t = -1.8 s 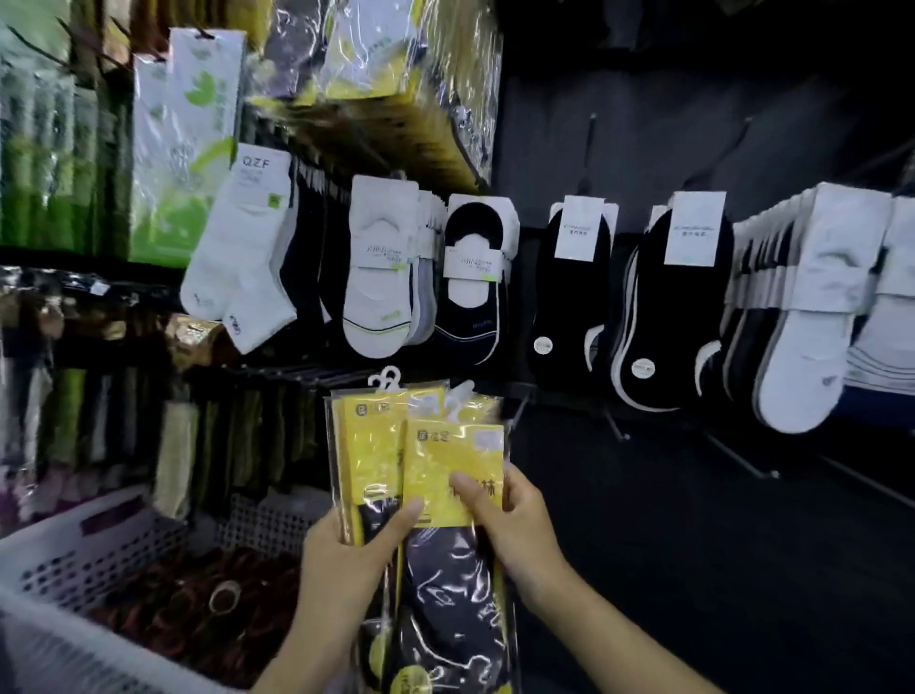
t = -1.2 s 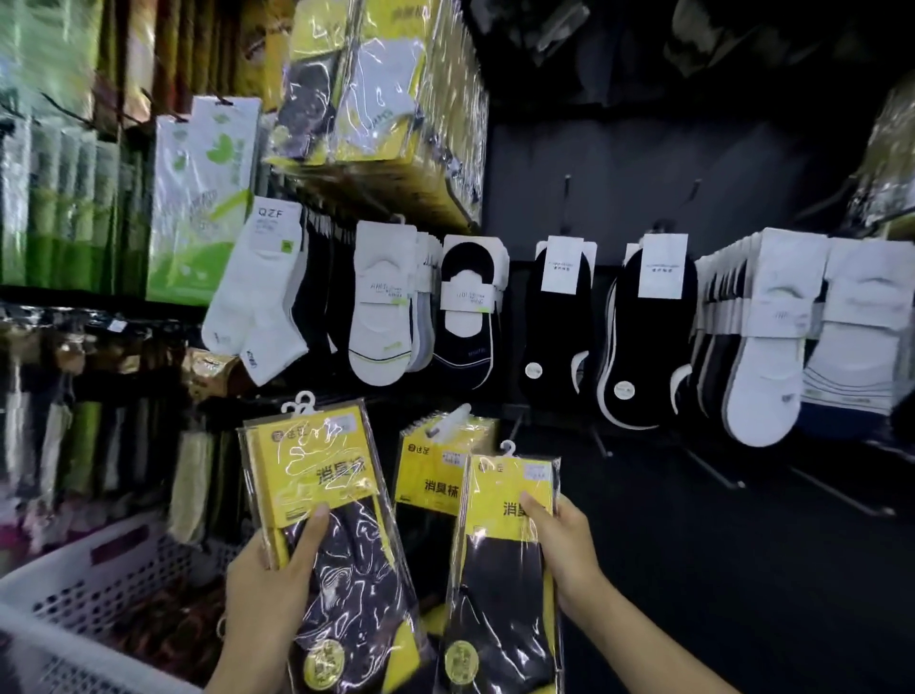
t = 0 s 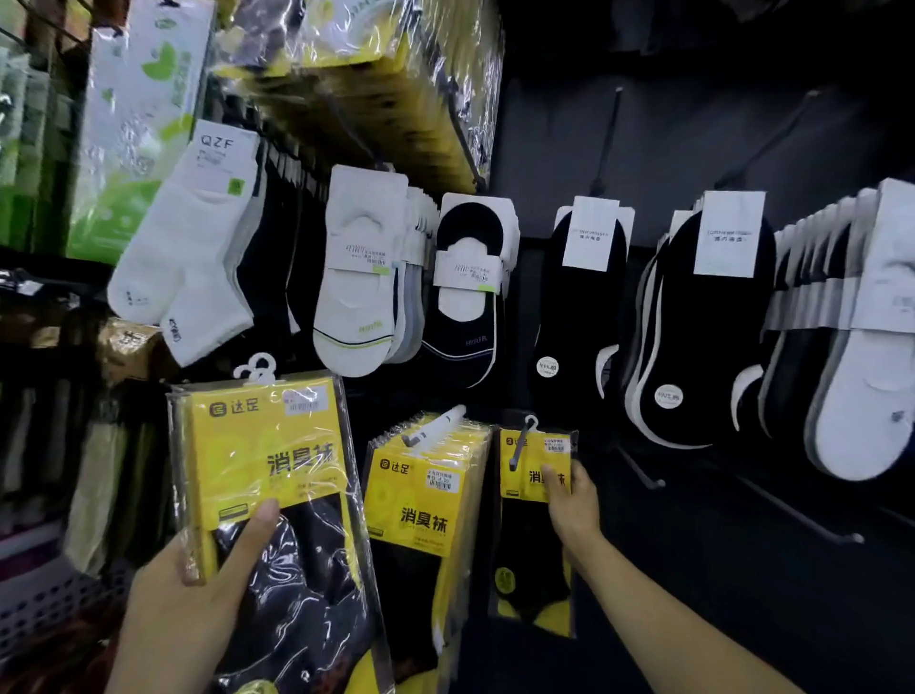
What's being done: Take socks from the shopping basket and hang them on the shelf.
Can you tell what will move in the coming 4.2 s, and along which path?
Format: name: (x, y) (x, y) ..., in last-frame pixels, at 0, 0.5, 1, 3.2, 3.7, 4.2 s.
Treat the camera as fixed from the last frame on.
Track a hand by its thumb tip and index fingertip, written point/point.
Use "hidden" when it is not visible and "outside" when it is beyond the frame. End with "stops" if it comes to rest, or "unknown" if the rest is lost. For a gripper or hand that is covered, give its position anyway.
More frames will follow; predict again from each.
yellow pack of black socks: (533, 527) (525, 514) (541, 552) (350, 529) (380, 508) (386, 505)
yellow pack of black socks: (283, 544) (290, 543) (297, 542) (269, 494) (308, 480) (313, 484)
row of yellow sock packs on a peg hook: (417, 551) (417, 551) (417, 551) (417, 551) (443, 495) (450, 497)
right hand: (544, 463)/(541, 459) (538, 454)/(540, 449) (561, 484)/(553, 478) (475, 416)/(462, 395) (458, 401)/(450, 411) (452, 402)/(451, 419)

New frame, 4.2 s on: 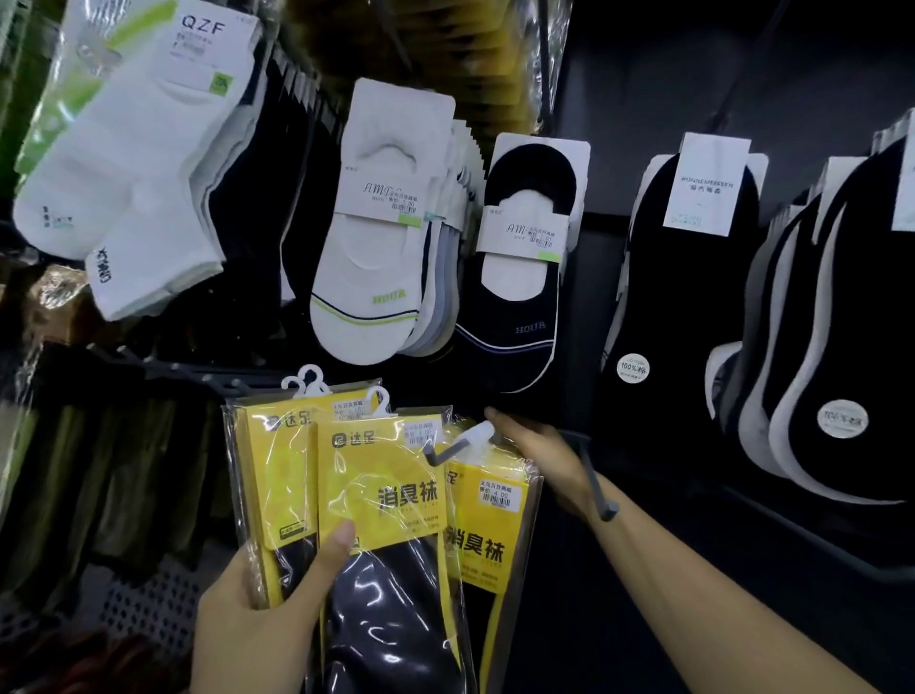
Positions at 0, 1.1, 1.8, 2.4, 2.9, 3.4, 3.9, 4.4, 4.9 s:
yellow pack of black socks: (393, 561) (427, 585) hidden hidden hidden hidden hidden hidden hidden
yellow pack of black socks: (283, 515) (286, 511) outside hidden hidden outside hidden outside outside
yellow pack of gray socks: hidden hidden hidden hidden hidden hidden hidden (252, 622) (209, 585)
row of yellow sock packs on a peg hook: (489, 551) (481, 556) (454, 634) stops
left hand: (357, 528)/(324, 525) (346, 508)/(331, 509) (181, 647)/(176, 609) outside outside outside outside unknown
right hand: (487, 412)/(482, 436) (475, 422)/(468, 422) (520, 650)/(471, 636) outside (638, 667)/(621, 640) (619, 596)/(613, 611) outside outside (642, 633)/(628, 628)

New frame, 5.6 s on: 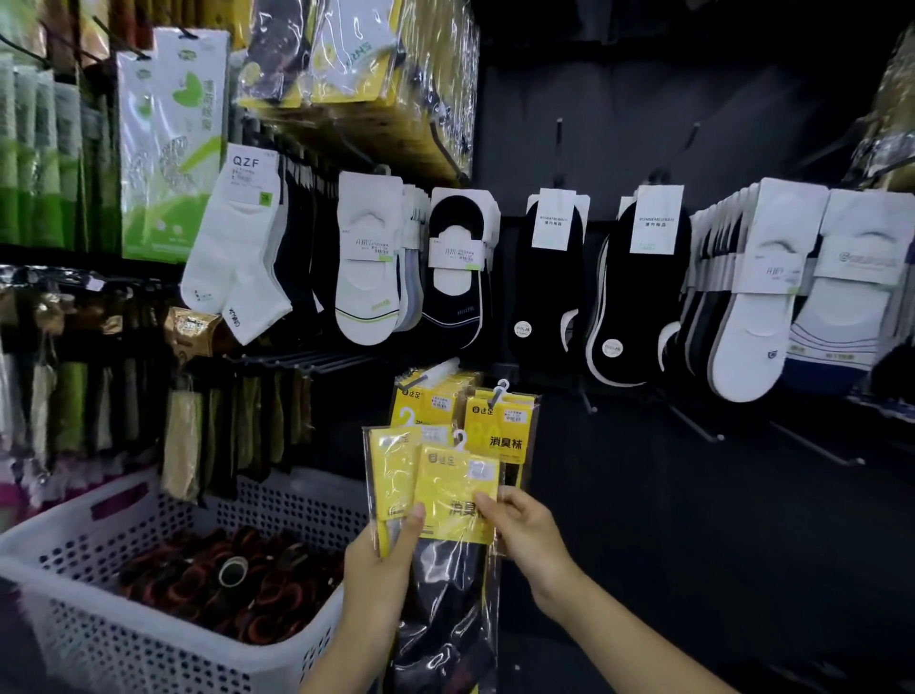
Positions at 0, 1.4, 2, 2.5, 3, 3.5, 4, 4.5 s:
yellow pack of black socks: (449, 572) (506, 433) hidden hidden hidden hidden hidden hidden
yellow pack of gray socks: (392, 479) (467, 565) (496, 511) (489, 479) stops
left hand: (424, 506)/(423, 551) (453, 504)/(466, 528) (468, 493)/(456, 475) outside outside outside outside outside
right hand: (475, 496)/(470, 501) (486, 492)/(483, 495) (517, 458)/(521, 457) outside outside outside outside outside/(529, 690)

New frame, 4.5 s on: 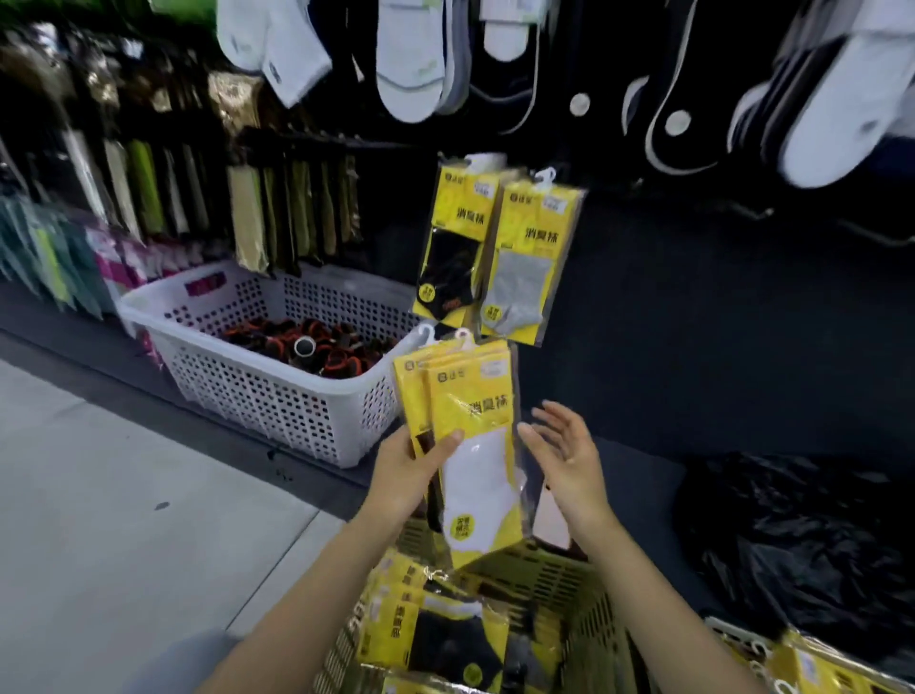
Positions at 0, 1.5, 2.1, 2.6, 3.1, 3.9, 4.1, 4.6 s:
yellow pack of plain white socks: (478, 455) (527, 287) (537, 224) (537, 224) hidden hidden hidden hidden
yellow pack of white socks with green logo: hidden (414, 291) (477, 326) (541, 306) (522, 273) (546, 181) hidden hidden
yellow pack of black socks with white logo: (415, 408) (347, 240) (415, 282) (414, 308) (417, 308) (526, 318) (520, 304) (516, 292)
left hand: (459, 430)/(457, 422) (382, 234)/(384, 252) (454, 263)/(448, 274) (402, 239)/(375, 284) (409, 242)/(400, 279) (490, 267)/(494, 258) (489, 257)/(486, 252) (476, 387)/(466, 375)
right hand: (518, 429)/(536, 404) (548, 234)/(546, 236) (513, 261)/(511, 264) (580, 243)/(573, 245) (561, 257)/(566, 261) (561, 252)/(559, 255) (549, 241)/(549, 244) (546, 386)/(552, 384)

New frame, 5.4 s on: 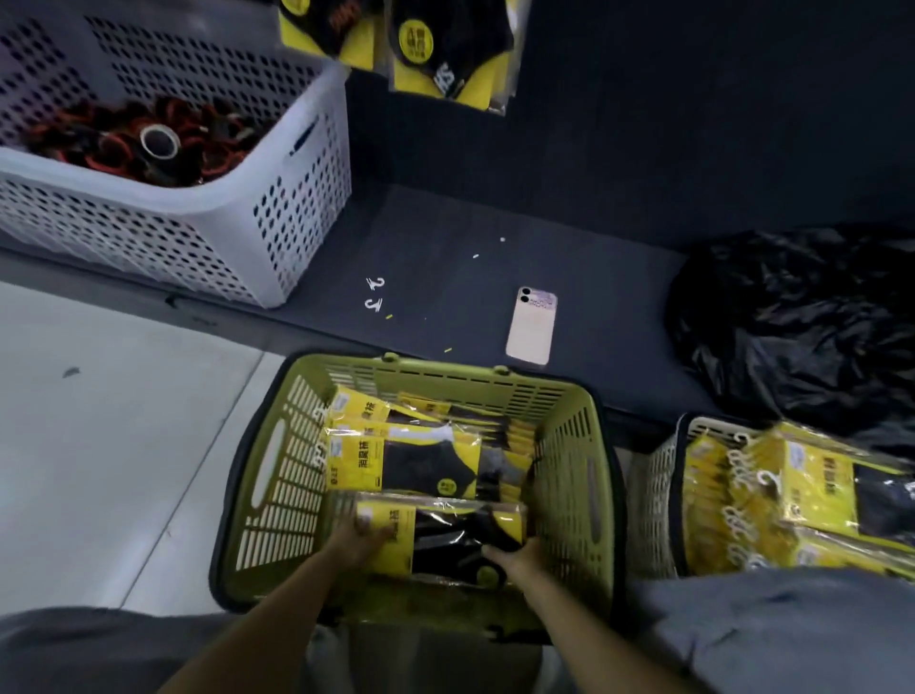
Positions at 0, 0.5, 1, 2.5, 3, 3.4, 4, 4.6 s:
yellow pack of black socks: (436, 541) (428, 462) (481, 295) (329, 218) (386, 144) outside outside outside
yellow pack of black socks with red logo: hidden hidden hidden hidden (155, 29) outside outside outside
yellow pack of black socks: hidden hidden hidden hidden (113, 8) outside outside outside
left hand: (394, 528)/(382, 525) (386, 455)/(352, 455) (426, 394)/(475, 434) (338, 214)/(322, 223) (323, 101)/(321, 101) outside outside outside
right hand: (481, 546)/(524, 544) (470, 452)/(483, 445) (544, 331)/(538, 336) (484, 242)/(538, 221) (406, 62)/(456, 139) outside outside outside

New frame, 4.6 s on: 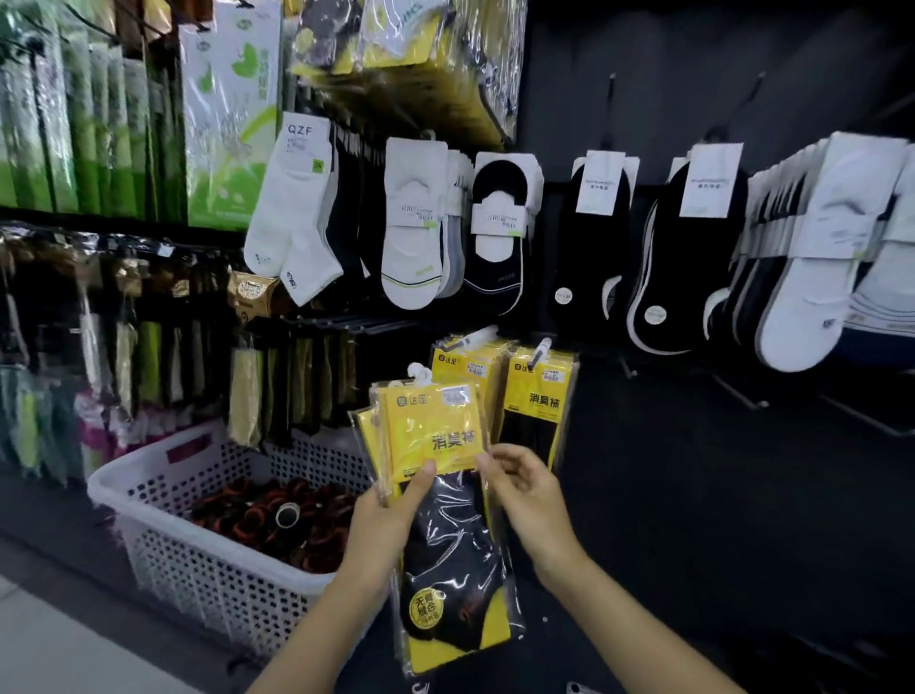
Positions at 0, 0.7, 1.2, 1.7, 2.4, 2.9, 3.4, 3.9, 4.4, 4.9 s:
yellow pack of black socks with red logo: (446, 522) (559, 484) (537, 440) (537, 409) (537, 409) hidden hidden hidden hidden hidden
yellow pack of gray socks with dark logo: hidden (395, 522) (392, 469) (446, 519) (569, 488) (524, 432) (548, 397) (548, 397) hidden hidden
yellow pack of white socks with green logo: hidden hidden hidden hidden (407, 517) (407, 506) (454, 531) (549, 521) (538, 469) (525, 439)
yellow pack of black socks: (367, 441) (317, 437) (325, 438) (387, 446) (333, 439) (340, 436) (396, 448) (420, 501) (416, 499) (445, 516)
left hand: (435, 462)/(428, 471) (365, 446)/(351, 497) (367, 448)/(351, 499) (437, 462)/(443, 488) (371, 447)/(363, 502) (376, 448)/(367, 500) (435, 464)/(437, 504) (405, 443)/(397, 495) (403, 445)/(401, 490) (433, 461)/(421, 498)
right hand: (476, 458)/(480, 452) (580, 433)/(572, 440) (552, 419)/(552, 429) (480, 455)/(483, 463) (576, 423)/(572, 427) (552, 412)/(557, 425) (512, 450)/(502, 461) (578, 440)/(574, 448) (560, 399)/(560, 410) (550, 436)/(552, 442)

